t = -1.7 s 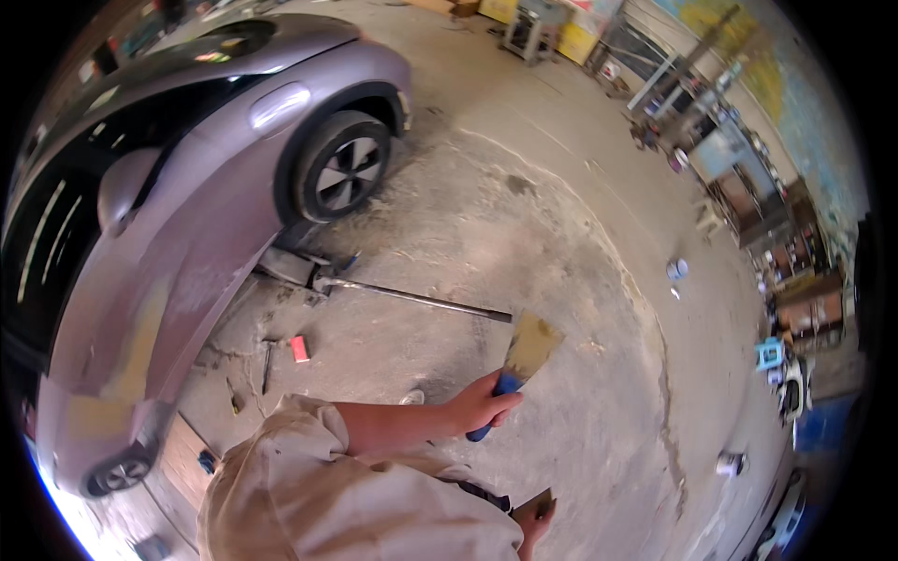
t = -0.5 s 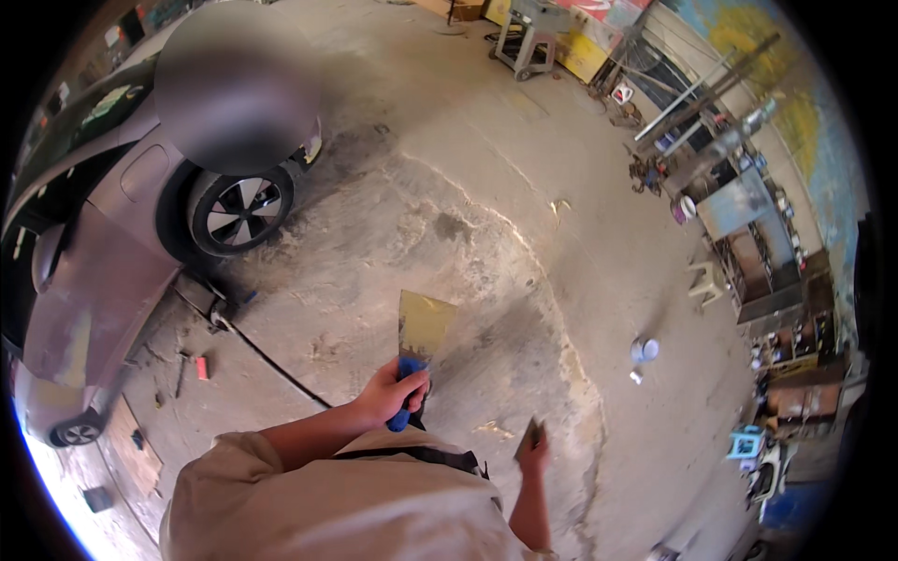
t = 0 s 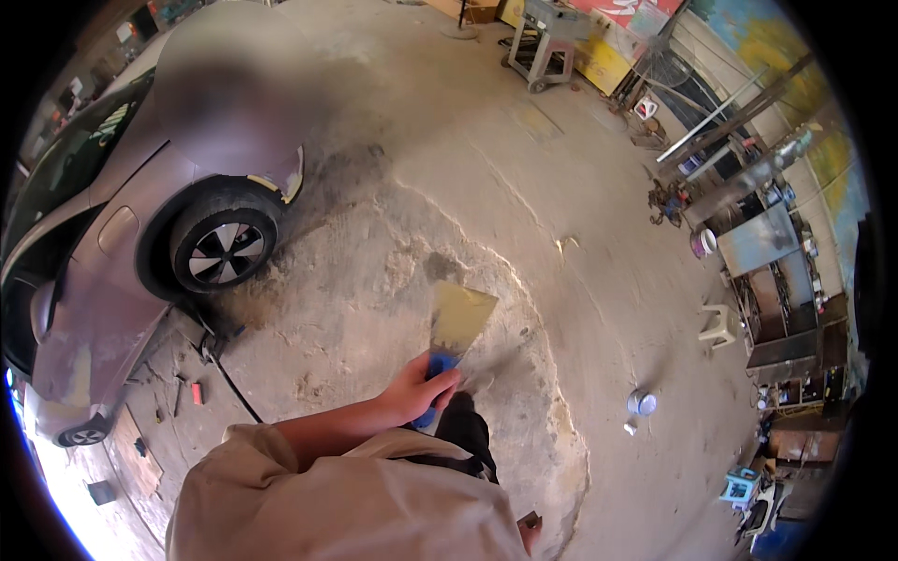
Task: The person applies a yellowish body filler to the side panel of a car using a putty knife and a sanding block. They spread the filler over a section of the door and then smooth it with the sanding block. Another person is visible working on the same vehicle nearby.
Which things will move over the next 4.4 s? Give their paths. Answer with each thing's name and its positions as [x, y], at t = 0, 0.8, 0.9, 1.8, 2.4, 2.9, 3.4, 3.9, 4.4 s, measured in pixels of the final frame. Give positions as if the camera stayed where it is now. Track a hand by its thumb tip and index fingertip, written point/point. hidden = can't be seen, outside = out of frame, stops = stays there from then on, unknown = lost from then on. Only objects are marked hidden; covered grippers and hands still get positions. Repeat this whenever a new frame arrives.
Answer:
blue-handled putty knife: [449, 345] [401, 183] [398, 174] [393, 71] [369, 38] outside outside outside outside
flat rectangular filler spreader: [528, 522] [573, 240] [568, 241] [554, 191] [482, 77] [465, 54] [451, 37] [400, 11] hidden
left hand: [457, 374]/[451, 378] [413, 196]/[412, 206] [414, 183]/[414, 192] [405, 73]/[406, 78] [382, 37]/[382, 41] outside outside outside outside
right hand: [521, 520]/[540, 514] [564, 236]/[567, 225] [563, 234]/[567, 224] [549, 183]/[551, 180] [482, 75]/[477, 69] [494, 71]/[498, 72] [447, 35]/[446, 35] [401, 10]/[398, 8] [406, 14]/[406, 15]

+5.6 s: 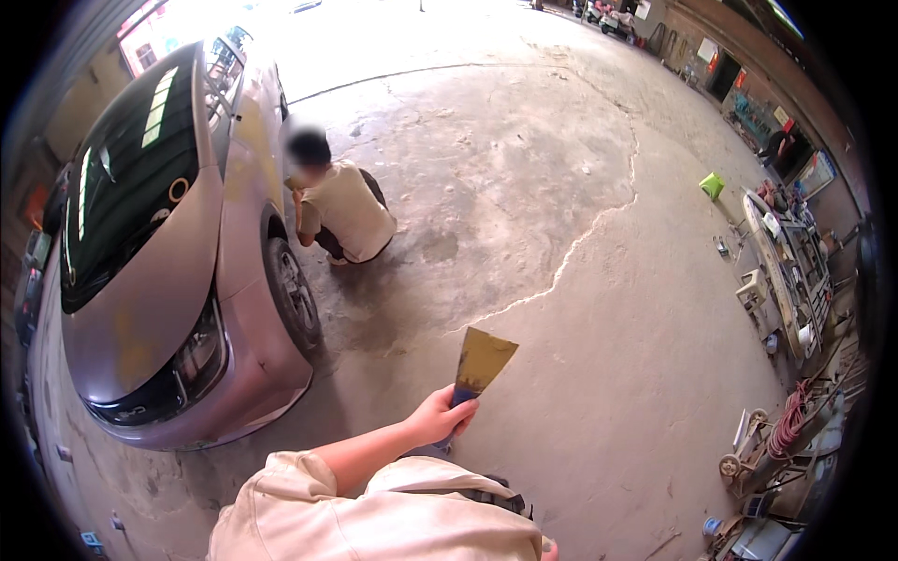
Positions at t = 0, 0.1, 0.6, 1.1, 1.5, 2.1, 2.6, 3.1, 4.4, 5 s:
blue-handled putty knife: [473, 380] [505, 356] [553, 247] [546, 188] [560, 138] [545, 113] [526, 100] [505, 95] [480, 71] [441, 58]
flat rectangular filler spreader: hidden [555, 535] [605, 412] [629, 285] [648, 282] [625, 208] [602, 183] [588, 157] [547, 121] [509, 89]
left hand: [478, 402]/[470, 411] [509, 380]/[500, 389] [564, 265]/[559, 270] [559, 196]/[556, 202] [571, 148]/[568, 151] [556, 120]/[555, 123] [535, 104]/[536, 107] [515, 97]/[515, 100] [489, 71]/[491, 75] [449, 57]/[450, 60]
right hand: [533, 538]/[543, 532] [542, 534]/[552, 529] [599, 443]/[606, 437] [633, 286]/[634, 272] [645, 282]/[649, 276] [624, 206]/[621, 200] [604, 184]/[602, 179] [587, 155]/[583, 149] [545, 118]/[539, 117] [512, 88]/[505, 86]

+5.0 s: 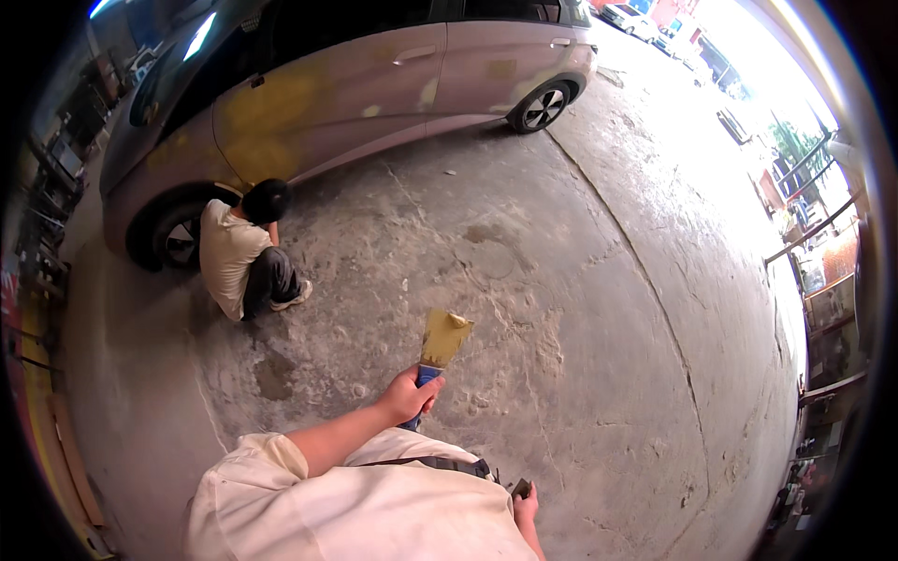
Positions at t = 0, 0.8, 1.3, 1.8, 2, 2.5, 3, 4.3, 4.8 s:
blue-handled putty knife: [436, 356] [412, 250] [407, 214] [423, 174] [427, 168] [417, 184] [376, 187] [403, 143] [404, 159]
flat rectangular filler spreader: [519, 491] [553, 380] [536, 288] [511, 158] [485, 140] [453, 137] [442, 151] [437, 89] [454, 94]
left hand: [442, 377]/[435, 381] [428, 267]/[426, 274] [428, 226]/[426, 235] [446, 191]/[447, 203] [452, 190]/[454, 201] [447, 199]/[447, 208] [397, 203]/[398, 212] [418, 163]/[416, 168] [418, 176]/[416, 187]
right hand: [518, 497]/[531, 482] [555, 376]/[560, 361] [538, 283]/[539, 272] [517, 172]/[513, 155] [497, 159]/[483, 134] [462, 159]/[448, 131] [448, 155]/[439, 146] [449, 91]/[433, 81] [459, 101]/[449, 86]

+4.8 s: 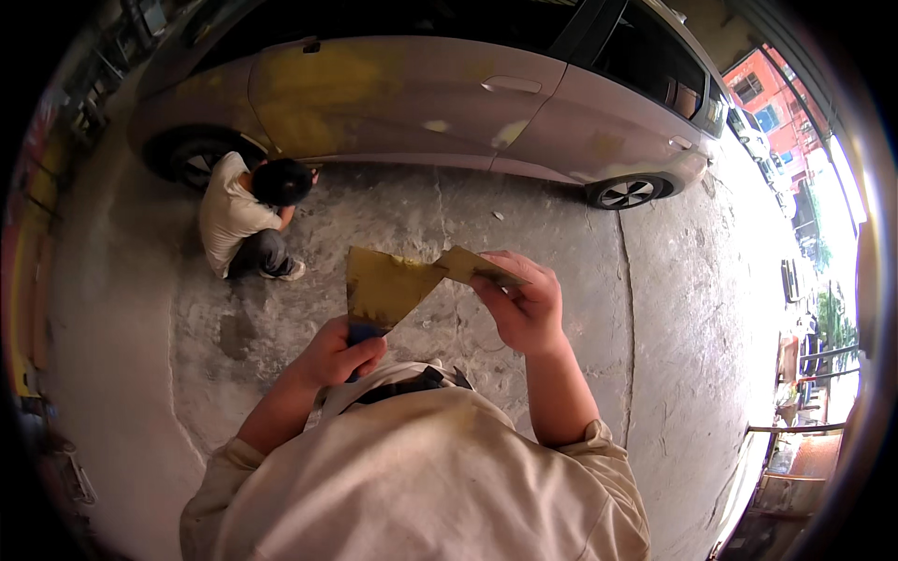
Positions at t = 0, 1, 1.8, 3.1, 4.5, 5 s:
blue-handled putty knife: [379, 306] [383, 327] [451, 368] [337, 292] [368, 153] [390, 172]
flat rectangular filler spreader: [477, 269] [481, 294] [490, 299] [456, 318] [459, 142] [459, 151]
left hand: [382, 341]/[373, 355] [372, 362]/[362, 377] [423, 394]/[401, 411] [338, 320]/[337, 345] [387, 170]/[384, 187] [398, 177]/[398, 184]
right hand: [482, 279]/[474, 257] [478, 316]/[471, 292] [482, 278]/[462, 323] [471, 319]/[472, 306] [468, 144]/[463, 137] [467, 151]/[466, 147]

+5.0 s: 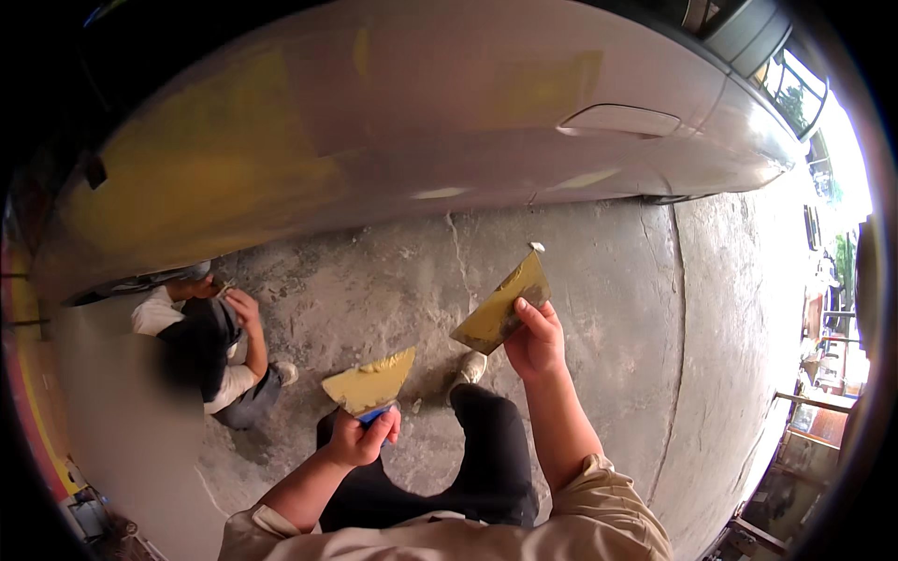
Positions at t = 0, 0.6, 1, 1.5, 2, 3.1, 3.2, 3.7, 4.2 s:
blue-handled putty knife: [369, 394] [384, 276] [381, 271] [372, 267] stops
flat rectangular filler spreader: [504, 304] [477, 225] [431, 206] [416, 204] [424, 214] [450, 216] [460, 200] [453, 202] [465, 221]
left hand: [388, 414]/[391, 424] [394, 293]/[395, 299] [391, 287]/[392, 299] [384, 284]/[386, 295] stops
right hand: [521, 306]/[519, 289] [479, 225]/[479, 216] [427, 212]/[420, 203] [424, 210]/[409, 195] [424, 220]/[417, 209] [447, 220]/[442, 205] [461, 207]/[453, 194] [447, 207]/[444, 195] [463, 223]/[455, 211]

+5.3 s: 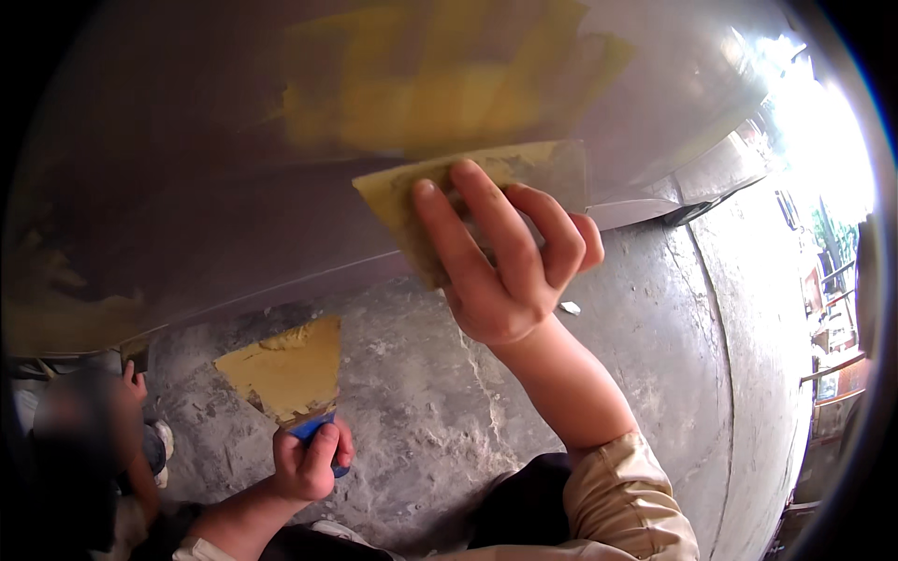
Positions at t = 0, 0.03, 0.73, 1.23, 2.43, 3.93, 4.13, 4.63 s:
flat rectangular filler spreader: [467, 205] [458, 198] [462, 151] [415, 193] [483, 189] [628, 123] [596, 46] [498, 167]
left hand: [331, 429]/[338, 393] [330, 430]/[336, 391] [318, 425]/[331, 442] [318, 421]/[330, 437] [323, 427]/[333, 395] [328, 438]/[348, 425] [332, 432]/[346, 451] [331, 430]/[345, 414]
right hand: [454, 227]/[443, 196] [439, 221]/[427, 190] [434, 178]/[429, 105] [392, 210]/[371, 174] [458, 212]/[455, 163] [623, 155]/[631, 93] [624, 92]/[612, 12] [474, 177]/[465, 136]

